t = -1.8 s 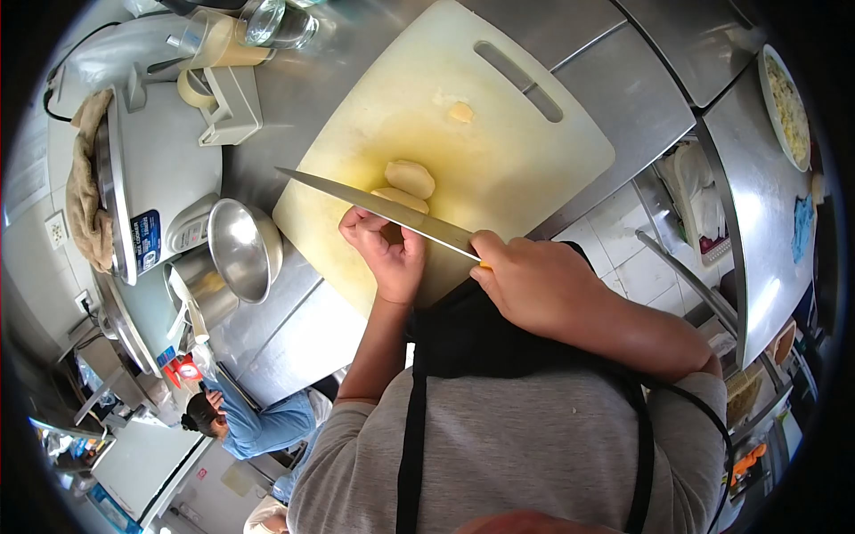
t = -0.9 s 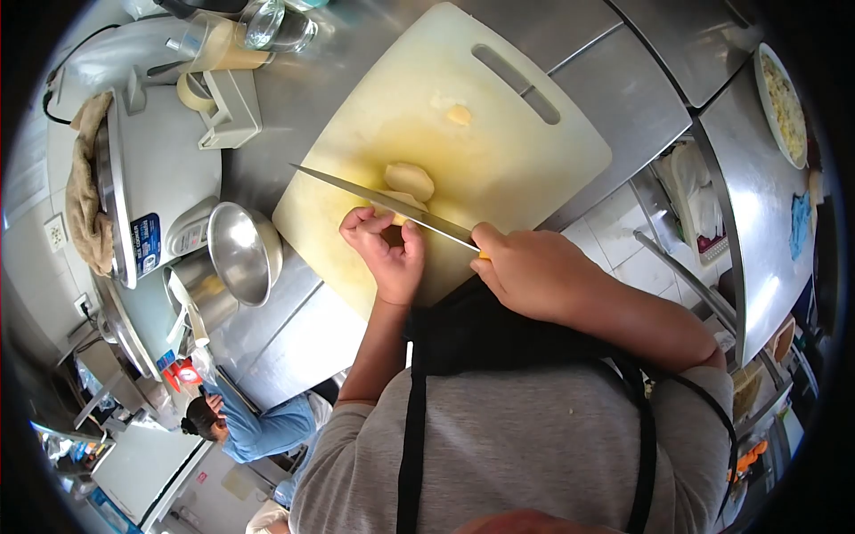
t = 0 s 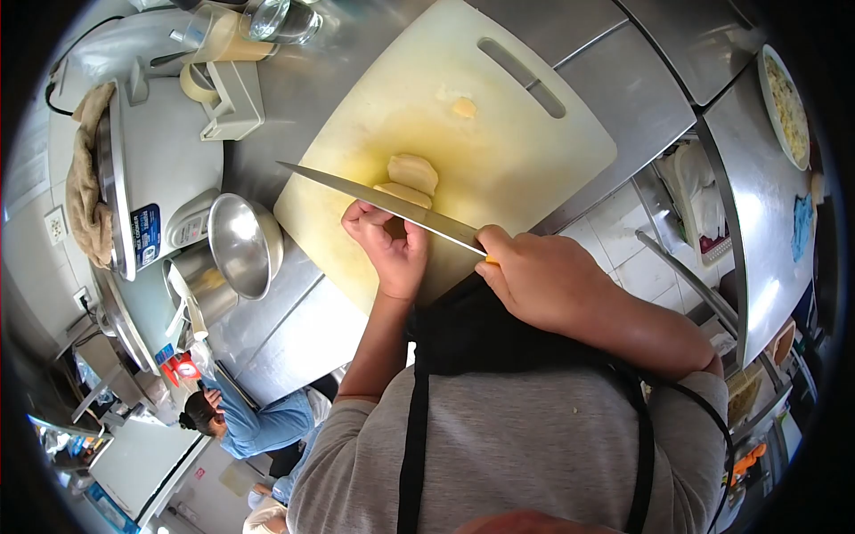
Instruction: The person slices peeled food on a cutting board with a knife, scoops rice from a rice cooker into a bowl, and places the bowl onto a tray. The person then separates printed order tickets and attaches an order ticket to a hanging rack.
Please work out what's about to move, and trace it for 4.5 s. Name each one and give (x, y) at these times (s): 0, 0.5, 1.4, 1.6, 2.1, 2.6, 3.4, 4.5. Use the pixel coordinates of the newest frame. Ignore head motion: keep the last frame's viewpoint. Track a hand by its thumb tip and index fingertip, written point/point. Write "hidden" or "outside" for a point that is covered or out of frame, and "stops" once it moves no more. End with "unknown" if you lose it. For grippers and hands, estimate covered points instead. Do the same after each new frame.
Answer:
chef's knife with orange handle: (440, 224) (439, 217) (437, 206) (438, 220) (439, 227) (438, 225) (439, 212) (436, 227)

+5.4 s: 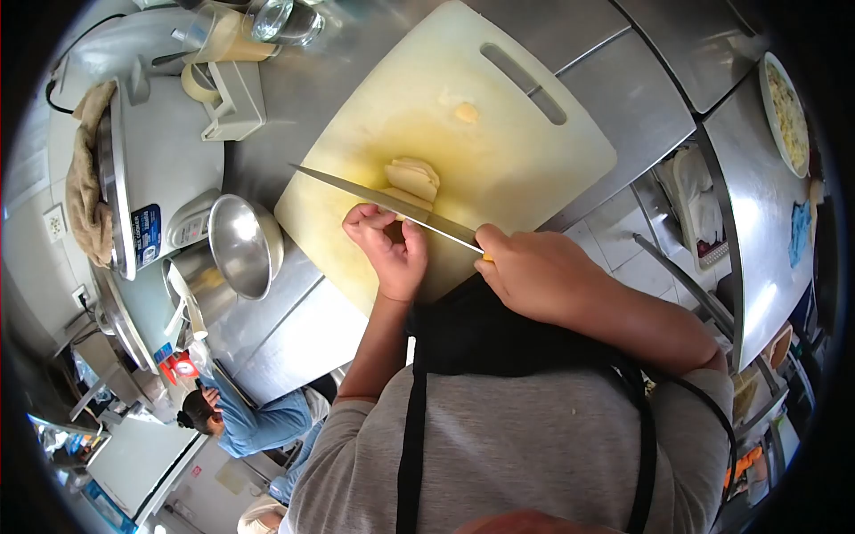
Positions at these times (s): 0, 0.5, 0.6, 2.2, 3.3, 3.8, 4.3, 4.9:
peeled ginger chunk: (402, 211) (403, 211) (403, 212) (402, 207) (402, 213) (404, 210) (402, 209) (301, 270)
left hand: (407, 221)/(389, 215) (409, 220)/(390, 213) (410, 221)/(390, 213) (410, 219)/(390, 211) (408, 223)/(389, 216) (412, 221)/(389, 212) (422, 216)/(381, 208) (312, 270)/(282, 274)
right hand: (488, 268)/(504, 253) (478, 252)/(491, 236) (483, 259)/(498, 244) unknown

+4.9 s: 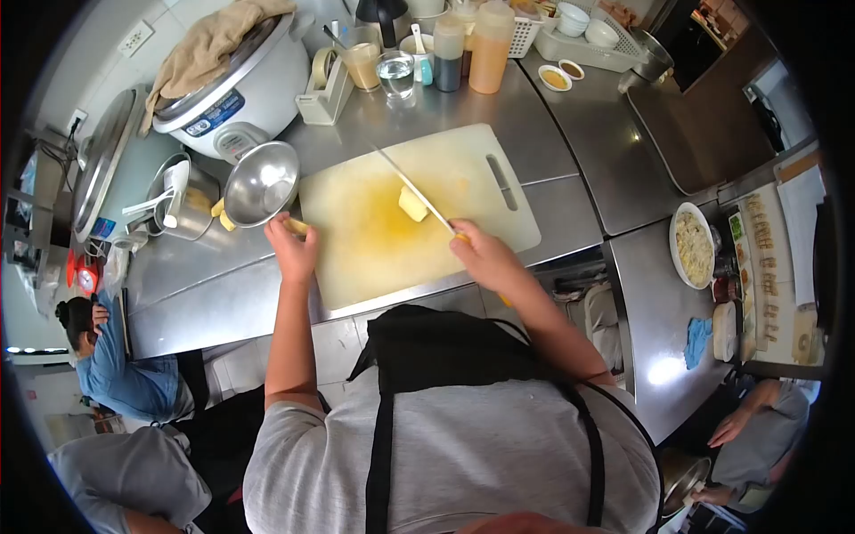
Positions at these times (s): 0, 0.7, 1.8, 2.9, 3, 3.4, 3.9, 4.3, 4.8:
chef's knife with orange handle: (436, 212) (457, 215) (451, 215) (448, 211) (447, 211) (447, 206) (442, 219) stops
left hand: (310, 228)/(287, 215) (406, 196)/(396, 189) (409, 182)/(405, 184) (405, 200)/(400, 200) (405, 199)/(399, 199) (403, 198)/(393, 194) (404, 210)/(394, 202) stops
right hand: (454, 242)/(455, 227) (463, 247)/(469, 231) (459, 253)/(466, 235) (459, 254)/(465, 236) (460, 254)/(464, 236) (459, 253)/(463, 232) (460, 261)/(462, 241) stops

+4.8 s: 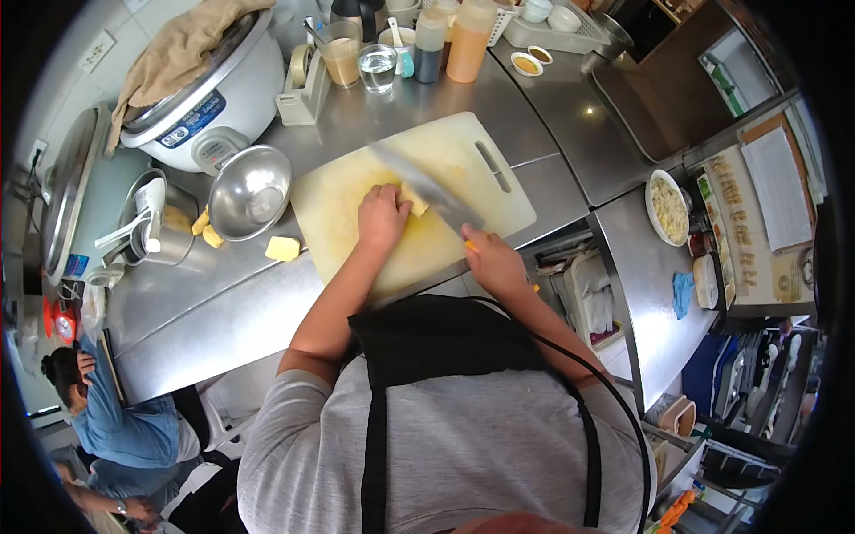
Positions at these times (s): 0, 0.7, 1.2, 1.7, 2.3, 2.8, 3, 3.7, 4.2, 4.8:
chef's knife with orange handle: (448, 206) (444, 211) (465, 207) (458, 218) (455, 216) (440, 213) (464, 183) (476, 157) stops
left hand: (406, 204)/(394, 196) (406, 208)/(396, 200) (424, 207)/(401, 184) (423, 212)/(406, 182) (411, 217)/(409, 202) (409, 219)/(407, 202) (410, 214)/(403, 194) (412, 200)/(407, 177) (408, 191)/(408, 178) (420, 211)/(413, 179)
right hand: (470, 252)/(469, 229) (470, 256)/(470, 233) (482, 257)/(484, 231) (478, 259)/(473, 245) (470, 261)/(464, 242) (462, 261)/(458, 238) (476, 237)/(476, 213) (428, 188)/(432, 187) (424, 179)/(428, 179) (428, 198)/(426, 184)

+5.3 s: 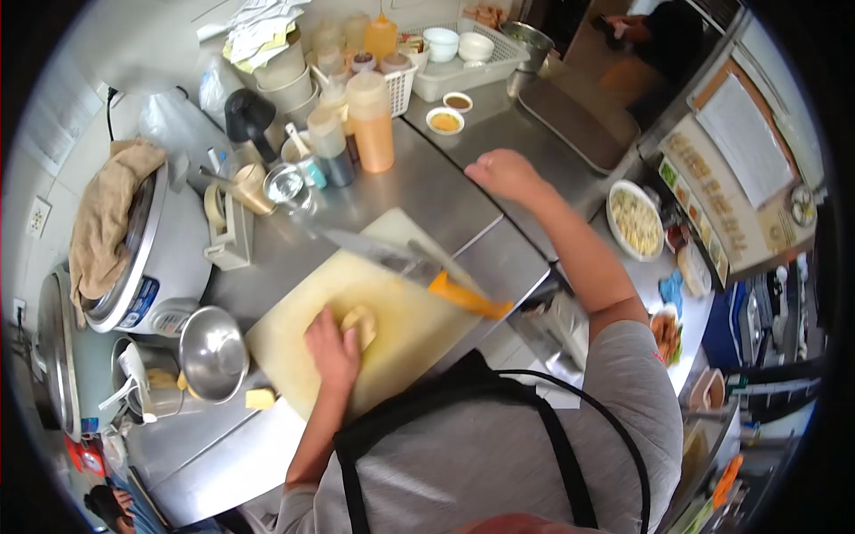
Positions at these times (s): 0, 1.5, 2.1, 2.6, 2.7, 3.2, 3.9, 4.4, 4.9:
small white bowl: (476, 47) (481, 35) (476, 119) (381, 484) (383, 485) (398, 376) (368, 426) outside outside
left hand: (353, 331)/(327, 307) (332, 323)/(299, 322) (312, 353)/(296, 347) (311, 490)/(342, 433) (311, 497)/(336, 440) (341, 413)/(368, 345) (323, 461)/(328, 393) outside outside
right hand: (471, 173)/(483, 176) (484, 33)/(489, 41) (499, 129)/(494, 116) (421, 465)/(410, 461) (433, 475)/(406, 470) (601, 196)/(530, 222) (474, 223)/(479, 243) (351, 386)/(365, 403) (387, 513)/(388, 511)

